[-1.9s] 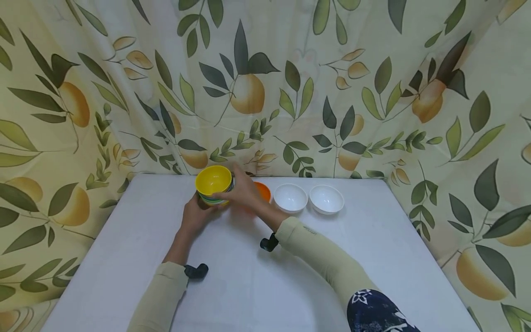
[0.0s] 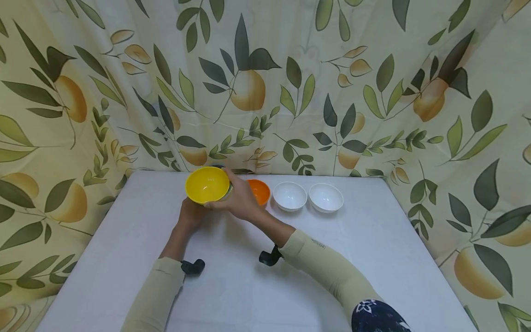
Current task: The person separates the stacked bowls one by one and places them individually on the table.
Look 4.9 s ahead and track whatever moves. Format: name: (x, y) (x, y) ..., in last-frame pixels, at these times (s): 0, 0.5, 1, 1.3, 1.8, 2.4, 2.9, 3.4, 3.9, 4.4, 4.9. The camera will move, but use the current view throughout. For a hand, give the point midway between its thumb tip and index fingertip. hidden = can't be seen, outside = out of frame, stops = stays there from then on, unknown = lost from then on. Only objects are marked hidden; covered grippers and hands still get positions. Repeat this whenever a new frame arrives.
yellow bowl: (207, 185) (212, 206) (213, 218) (215, 224) (215, 230) stops
right hand: (223, 184) (227, 206) (227, 218) (229, 224) (228, 229) (228, 229) (226, 231) (229, 213) (228, 179) stops

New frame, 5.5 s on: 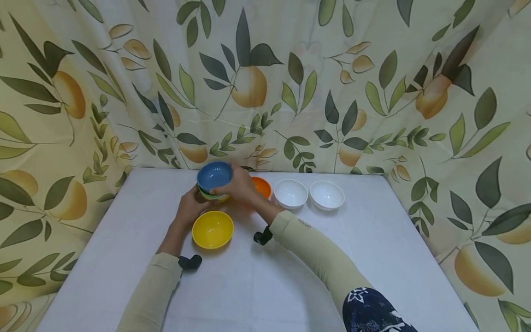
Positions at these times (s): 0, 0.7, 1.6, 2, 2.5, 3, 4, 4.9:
blue bowl: (214, 177) (217, 176) (245, 198) (249, 211) (256, 218) (256, 224) (255, 228) (255, 229)
right hand: (228, 176) (232, 175) (259, 199) (262, 211) (271, 215) (269, 224) (269, 227) (270, 202)

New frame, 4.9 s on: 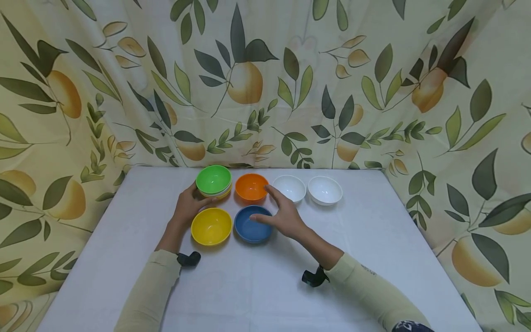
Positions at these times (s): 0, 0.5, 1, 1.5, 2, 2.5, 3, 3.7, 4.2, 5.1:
green bowl: (213, 180) (213, 180) (213, 180) (213, 180) (211, 180) (212, 180) (211, 179) (212, 177) (216, 174) (246, 183)
right hand: (267, 199) (255, 183) (239, 174) (224, 172) (220, 181) (223, 182) (224, 182) (222, 178) (226, 176) (258, 186)

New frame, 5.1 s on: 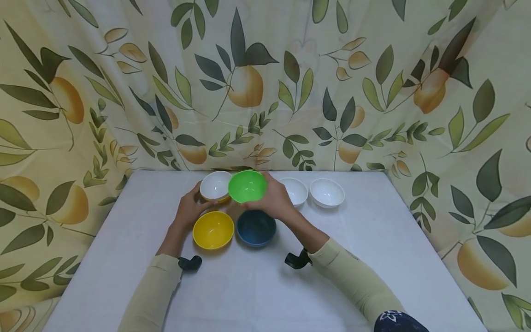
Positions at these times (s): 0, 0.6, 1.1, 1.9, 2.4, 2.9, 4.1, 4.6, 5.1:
green bowl: (247, 186) (267, 201) (285, 213) (295, 225) stops
right hand: (259, 189) (277, 202) (294, 214) (306, 227) (309, 226) (312, 226) (273, 184) (244, 174) (234, 175)

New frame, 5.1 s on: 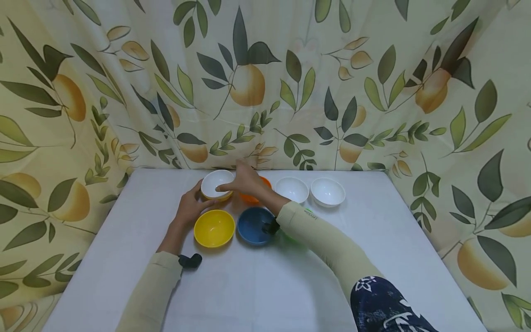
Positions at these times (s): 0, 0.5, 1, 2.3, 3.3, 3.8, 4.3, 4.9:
white bowl: (217, 184) (216, 184) (216, 184) (239, 178) (302, 201) (332, 212) (343, 221) (340, 224)
right hand: (235, 174) (232, 185) (230, 184) (252, 179) (313, 202) (340, 214) (352, 222) (349, 226)

